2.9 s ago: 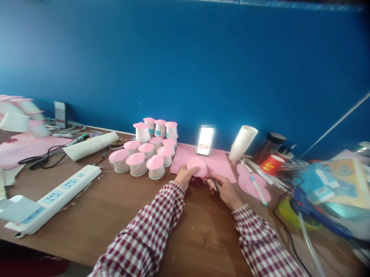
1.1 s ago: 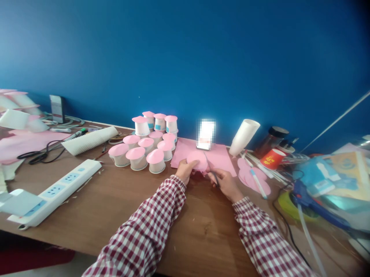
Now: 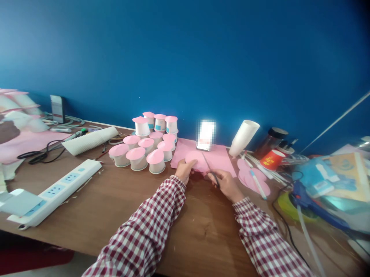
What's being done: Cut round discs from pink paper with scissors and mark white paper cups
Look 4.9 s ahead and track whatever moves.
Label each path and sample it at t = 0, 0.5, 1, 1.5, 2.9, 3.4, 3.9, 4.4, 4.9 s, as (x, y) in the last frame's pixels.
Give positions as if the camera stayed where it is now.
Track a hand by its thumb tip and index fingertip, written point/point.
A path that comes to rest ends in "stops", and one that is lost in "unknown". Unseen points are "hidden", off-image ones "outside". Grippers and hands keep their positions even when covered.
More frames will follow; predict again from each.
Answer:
right hand: (208, 174)/(206, 174) (210, 172)/(208, 169) (210, 173)/(207, 169) (211, 173)/(207, 170) (210, 173)/(206, 171) (209, 173)/(206, 171) (209, 173)/(206, 170) (209, 173)/(206, 171) (212, 170)/(218, 170)

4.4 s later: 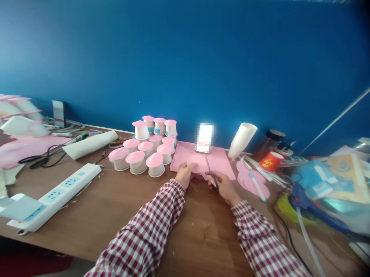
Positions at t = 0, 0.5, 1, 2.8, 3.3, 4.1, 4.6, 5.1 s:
dark-handled scissors: (211, 174) (216, 173) (216, 173) (227, 171) (225, 170) (222, 169) stops
pink paper disc: (197, 164) (200, 166) (183, 181) (191, 200) (203, 220) (206, 203) (192, 186) (192, 186)
pink paper offcut: (206, 176) (208, 175) (219, 189) (219, 189) (219, 189) (219, 189) (219, 189) (219, 173)
left hand: (197, 163)/(198, 163) (200, 168)/(197, 163) (180, 185)/(184, 179) (188, 207)/(190, 198) (209, 260)/(205, 216) (200, 194)/(199, 197) (209, 177)/(214, 175) (205, 158)/(214, 153)
right hand: (208, 176)/(205, 173) (211, 173)/(217, 173) (212, 172)/(216, 177) (225, 167)/(230, 163) (221, 169)/(226, 164) (218, 169)/(222, 164) (212, 172)/(214, 163) (219, 168)/(211, 165)

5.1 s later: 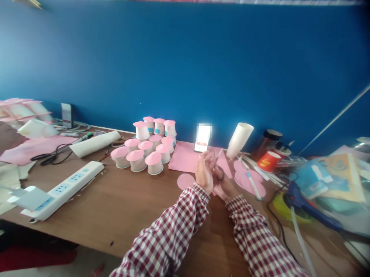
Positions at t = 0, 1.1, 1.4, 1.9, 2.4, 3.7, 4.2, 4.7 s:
dark-handled scissors: (217, 168) (217, 170) (200, 179) (203, 176) (209, 172) (209, 169) (209, 170) (204, 169)
pink paper disc: (186, 182) (186, 182) (186, 182) (187, 180) (187, 175) (190, 167) (189, 151) (144, 140)
pink paper offcut: (213, 171) (214, 171) (228, 181) stops
left hand: (200, 156)/(209, 152) (189, 173)/(186, 170) (189, 176)/(186, 172) (188, 173)/(188, 172) (190, 168)/(191, 167) (187, 168)/(187, 165) (182, 158)/(182, 153) (135, 140)/(137, 138)
right hand: (214, 166)/(207, 163) (211, 168)/(212, 162) (196, 184)/(196, 170) (199, 178)/(200, 167) (205, 171)/(206, 165) (205, 171)/(210, 178) (206, 169)/(208, 170) (202, 172)/(205, 171)

